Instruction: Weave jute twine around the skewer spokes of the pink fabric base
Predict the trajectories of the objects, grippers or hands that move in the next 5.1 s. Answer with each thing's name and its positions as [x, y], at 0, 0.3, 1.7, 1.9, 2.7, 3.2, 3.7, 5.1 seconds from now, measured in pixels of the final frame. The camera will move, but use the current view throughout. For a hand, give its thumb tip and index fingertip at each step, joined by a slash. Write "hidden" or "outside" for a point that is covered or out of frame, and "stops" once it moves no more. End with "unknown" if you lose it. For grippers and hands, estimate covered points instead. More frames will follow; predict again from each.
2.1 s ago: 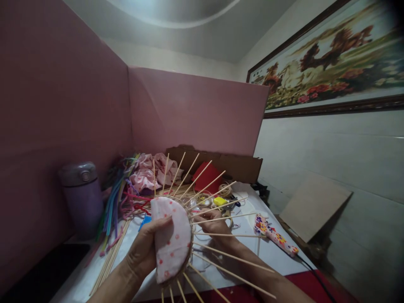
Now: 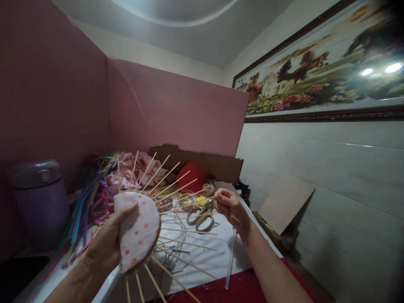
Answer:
pink dotted fabric base with skewer spokes: [139, 229] [135, 227] [137, 234] [143, 232] [132, 217] [131, 215] [132, 219] [140, 221]
jute twine strand: [180, 226] [172, 237] [171, 244] [170, 242] [169, 235] [171, 233] [169, 254] [171, 251]
left hand: [139, 211]/[144, 207] [133, 207]/[138, 202] [141, 212]/[154, 210] [144, 214]/[157, 210] [131, 204]/[137, 199] [127, 203]/[135, 196] [129, 205]/[138, 196] [142, 210]/[154, 207]
right hand: [217, 194]/[218, 201] [198, 219]/[199, 222] [176, 245]/[180, 249] unknown

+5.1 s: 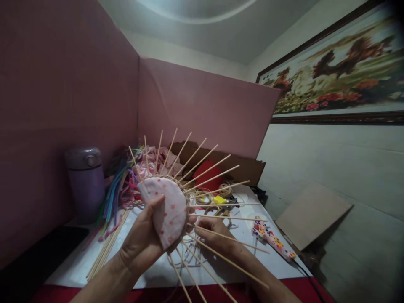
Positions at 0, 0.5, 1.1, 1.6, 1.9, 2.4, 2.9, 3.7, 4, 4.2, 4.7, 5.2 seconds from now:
pink dotted fabric base with skewer spokes: [166, 210] [149, 198] [147, 198] [159, 204] [164, 209] [163, 207] [162, 206] [165, 208] [166, 207] [166, 205] [159, 199] [147, 189]
jute twine strand: [189, 242] [190, 231] [196, 231] [195, 237] [187, 251] [184, 249] [182, 249] [183, 252] [182, 253] [184, 251] [188, 244] [190, 240]
left hand: [168, 199]/[178, 198] [165, 199]/[165, 190] [163, 200]/[161, 189] [166, 201]/[168, 195] [170, 200]/[178, 201] [169, 199]/[174, 196] [168, 200]/[173, 198] [176, 209]/[176, 203] [179, 212]/[179, 206] [177, 207]/[182, 203] [179, 208]/[181, 203] [175, 200]/[172, 194]
right hand: [196, 229]/[200, 237] [225, 209]/[226, 208] [238, 206]/[242, 212] [216, 235]/[220, 236] [201, 264]/[201, 262] [197, 255]/[190, 242] [187, 231]/[187, 243] [187, 238]/[188, 249] [188, 229]/[190, 241] [189, 227]/[193, 240] [197, 227]/[200, 237] [210, 222]/[208, 228]

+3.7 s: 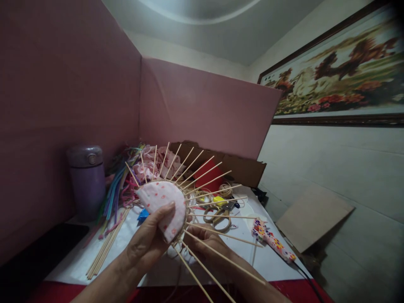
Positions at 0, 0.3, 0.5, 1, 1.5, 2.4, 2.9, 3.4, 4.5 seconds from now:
pink dotted fabric base with skewer spokes: [165, 207] [166, 206] [166, 204] [159, 198] [147, 188] [161, 155] [195, 153] [199, 158] [178, 143]
jute twine strand: [182, 251] [182, 252] [183, 250] [187, 243] [189, 240] [189, 219] [200, 210] [201, 206] [202, 199]
left hand: [176, 208]/[176, 203] [179, 211]/[179, 205] [177, 206]/[182, 202] [179, 207]/[181, 202] [175, 200]/[173, 193] [179, 160]/[177, 157] [200, 152]/[206, 153] [204, 156]/[210, 159] [191, 146]/[191, 147]
right hand: [187, 238]/[188, 248] [188, 229]/[189, 240] [189, 226]/[193, 240] [197, 227]/[200, 236] [210, 222]/[207, 228] [217, 203]/[215, 209] [206, 209]/[205, 214] [201, 217]/[198, 217] [221, 195]/[222, 204]

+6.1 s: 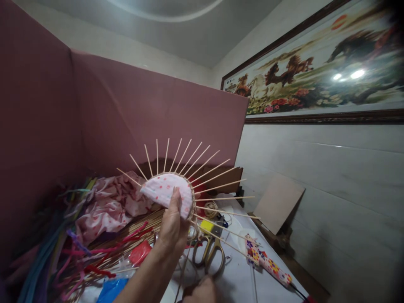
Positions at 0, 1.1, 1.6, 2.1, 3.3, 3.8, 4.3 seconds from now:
pink dotted fabric base with skewer spokes: [169, 193] [173, 197] [179, 199] [189, 203] [179, 193] [149, 180] [244, 218]
jute twine strand: [187, 265] [194, 264] [192, 276] [197, 281] [198, 259] [175, 260] [181, 274]
left hand: [182, 190]/[185, 189] [188, 194]/[195, 199] [190, 196]/[199, 200] [202, 200]/[209, 205] [209, 203]/[208, 205] [185, 185]/[181, 183] [221, 214]/[222, 199]
right hand: [187, 301]/[182, 301] [201, 236]/[194, 243] [198, 239]/[197, 245] [208, 240]/[203, 239] [215, 234]/[209, 225] [210, 251]/[201, 241] [233, 236]/[220, 208]

